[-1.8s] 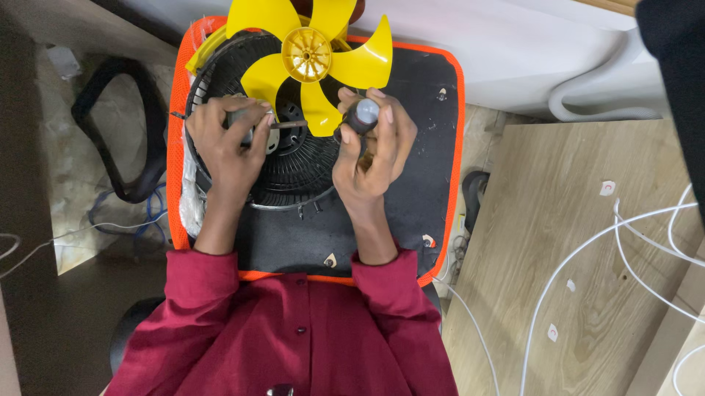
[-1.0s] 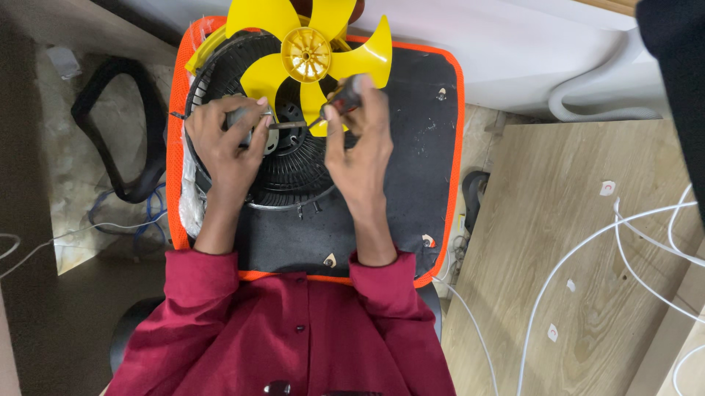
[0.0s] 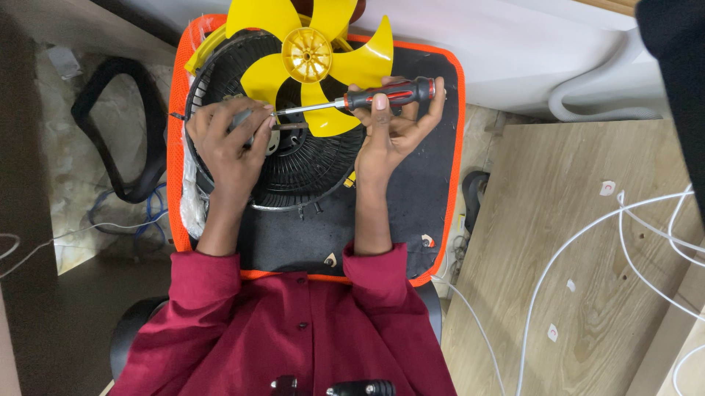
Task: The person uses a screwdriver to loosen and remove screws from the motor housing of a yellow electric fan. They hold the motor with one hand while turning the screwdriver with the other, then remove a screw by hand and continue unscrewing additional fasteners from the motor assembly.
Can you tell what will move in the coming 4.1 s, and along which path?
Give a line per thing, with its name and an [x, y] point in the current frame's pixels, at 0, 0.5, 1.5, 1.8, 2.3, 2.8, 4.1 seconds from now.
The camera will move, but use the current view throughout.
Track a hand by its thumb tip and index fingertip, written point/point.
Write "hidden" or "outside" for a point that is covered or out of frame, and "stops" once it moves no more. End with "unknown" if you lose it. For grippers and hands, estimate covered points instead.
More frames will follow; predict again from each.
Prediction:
red and black screwdriver: [357, 99] [352, 98] [317, 98] [342, 100] [338, 89] [338, 92] [337, 95]
silver fan motor: [249, 128] [249, 127] [231, 119] [242, 122] [237, 115] stops
left hand: [271, 118]/[268, 110] [270, 119]/[269, 110] [240, 112]/[236, 104] [266, 121]/[235, 85] [262, 148]/[234, 82] [261, 151]/[237, 95] [257, 153]/[238, 100]
right hand: [379, 100]/[438, 80] [377, 104]/[440, 76] [334, 111]/[393, 85] [363, 102]/[420, 78] [361, 103]/[415, 76] [367, 92]/[417, 68] [357, 91]/[415, 66]

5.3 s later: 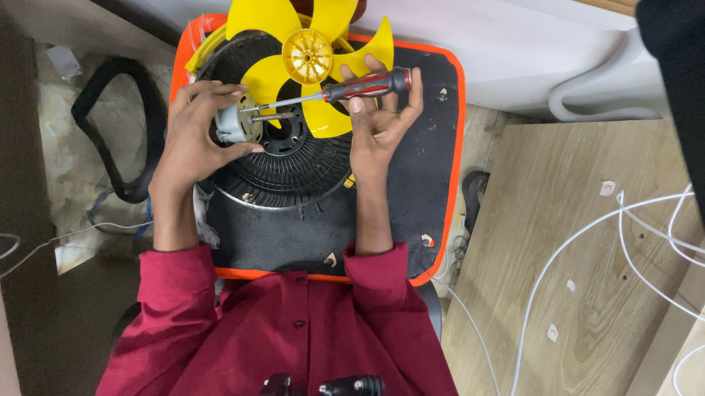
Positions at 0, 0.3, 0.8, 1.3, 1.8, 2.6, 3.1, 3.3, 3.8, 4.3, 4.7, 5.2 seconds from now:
red and black screwdriver: [335, 92] [335, 93] [336, 96] [336, 97] [328, 105] [323, 97] [327, 98] [326, 98] [327, 96] [324, 101] [318, 94] [315, 95]
left hand: [258, 152]/[237, 100] [258, 152]/[236, 99] [258, 152]/[237, 101] [258, 152]/[239, 99] [243, 117]/[233, 104] [240, 113]/[233, 107] [244, 114]/[236, 108] [245, 118]/[236, 113] [271, 142]/[240, 90] [271, 144]/[241, 108] [266, 141]/[238, 104] [266, 141]/[238, 104]
right hand: [353, 105]/[410, 78] [351, 104]/[412, 78] [348, 102]/[415, 78] [349, 104]/[416, 81] [341, 107]/[405, 83] [347, 109]/[404, 80] [357, 104]/[408, 80] [355, 102]/[404, 74] [349, 110]/[404, 78] [344, 101]/[409, 76] [334, 104]/[396, 74] [333, 94]/[397, 70]

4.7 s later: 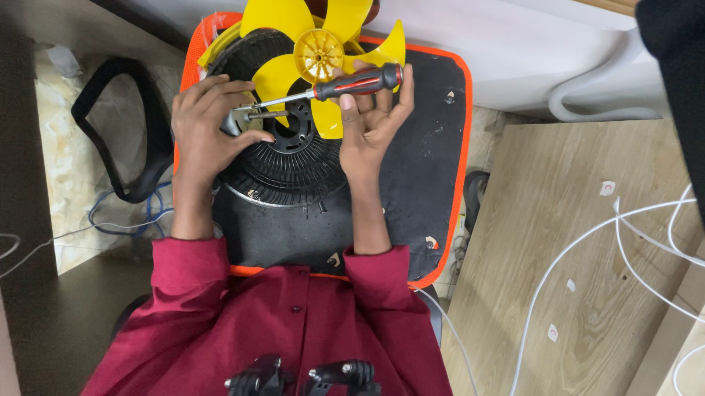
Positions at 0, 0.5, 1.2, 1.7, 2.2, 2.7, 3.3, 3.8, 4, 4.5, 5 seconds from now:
left hand: [274, 137]/[247, 101] [274, 138]/[247, 100] [274, 135]/[247, 96] [271, 126]/[248, 95] [266, 123]/[242, 80] stops

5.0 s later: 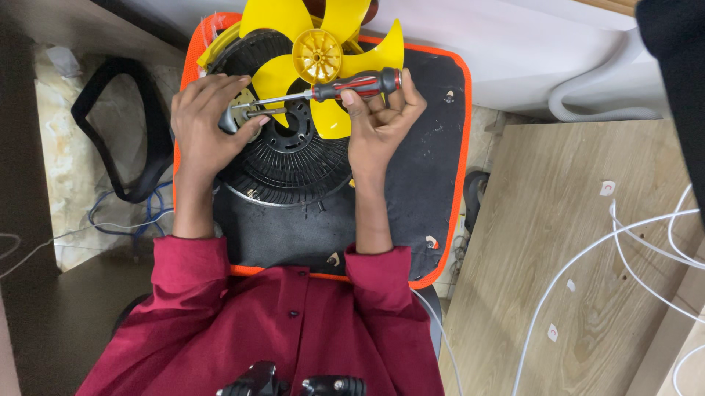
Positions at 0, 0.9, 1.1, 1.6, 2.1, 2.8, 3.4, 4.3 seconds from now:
red and black screwdriver: [325, 91] [324, 91] [325, 87] [325, 92] [323, 89] [350, 117] [319, 129] [318, 129]
left hand: [267, 121]/[244, 82] [266, 119]/[245, 85] [265, 119]/[246, 85] [266, 119]/[245, 87] [266, 118]/[245, 86] [232, 120]/[235, 80] [132, 103]/[202, 71] [258, 147]/[232, 83]
right hand: [347, 92]/[405, 68] [342, 92]/[403, 69] [346, 98]/[398, 72] [341, 90]/[407, 66] [339, 92]/[398, 66] [366, 108]/[412, 85] [315, 117]/[350, 79] [317, 120]/[350, 81]

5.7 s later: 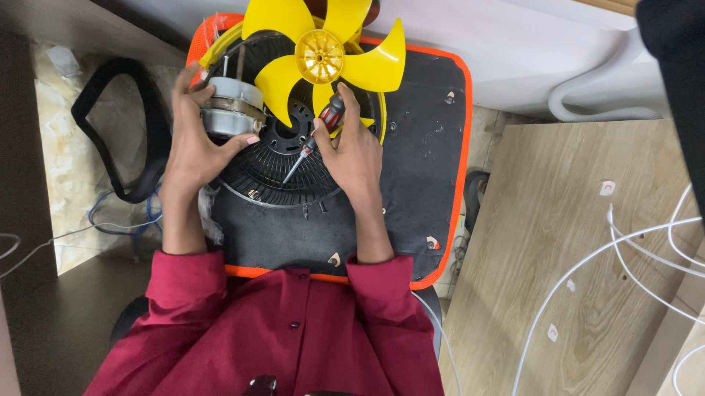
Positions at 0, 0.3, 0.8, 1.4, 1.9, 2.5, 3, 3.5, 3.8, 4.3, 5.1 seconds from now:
red and black screwdriver: [317, 133] [316, 133] [342, 129] [368, 135] [381, 127] [363, 115] [356, 107] [357, 108] [360, 111] [351, 95] [350, 94]
silver fan motor: [233, 108] [227, 115] [267, 119] [279, 119] [277, 122] [274, 126] [273, 126] [273, 126] [278, 130] [276, 131] [273, 135]
yellow fan blade: [319, 56] [319, 56] [319, 56] [321, 55] [315, 55] [307, 55] [307, 56] [307, 56] [301, 55] [274, 49] [271, 52]
left hand: [257, 140]/[208, 88] [254, 143]/[212, 89] [302, 144]/[252, 103] [280, 116]/[270, 101] [273, 99]/[259, 91] [257, 109]/[246, 108] [255, 102]/[256, 92] [262, 98]/[260, 92] [261, 107]/[258, 101] [255, 110]/[252, 106] [254, 115]/[252, 112]
right hand: [316, 122]/[346, 84] [315, 124]/[345, 86] [349, 121]/[383, 92] [391, 133]/[438, 126] [418, 141]/[459, 138] [397, 121]/[436, 112] [389, 110]/[430, 98] [389, 112]/[430, 101] [393, 114]/[433, 103] [397, 91]/[421, 76] [389, 92]/[422, 71]

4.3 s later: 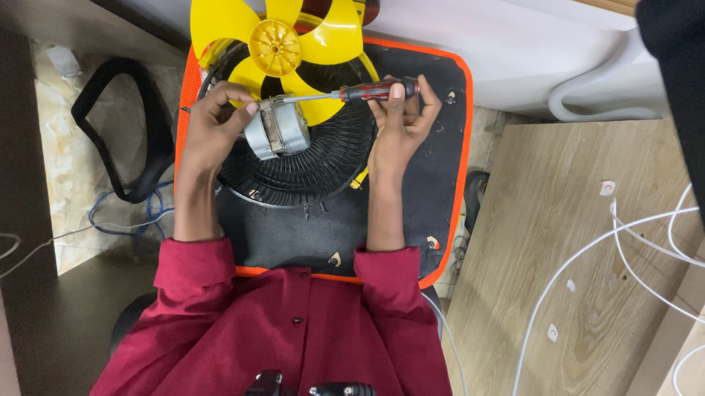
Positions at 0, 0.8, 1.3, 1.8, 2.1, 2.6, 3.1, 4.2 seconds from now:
yellow fan blade: [274, 47] [271, 49] [271, 49] [271, 49] [271, 49] [271, 49] [261, 50] [257, 51]
right hand: [398, 89]/[421, 74] [390, 90]/[422, 69] [388, 99]/[425, 69] [392, 92]/[425, 69] [389, 95]/[426, 71] stops

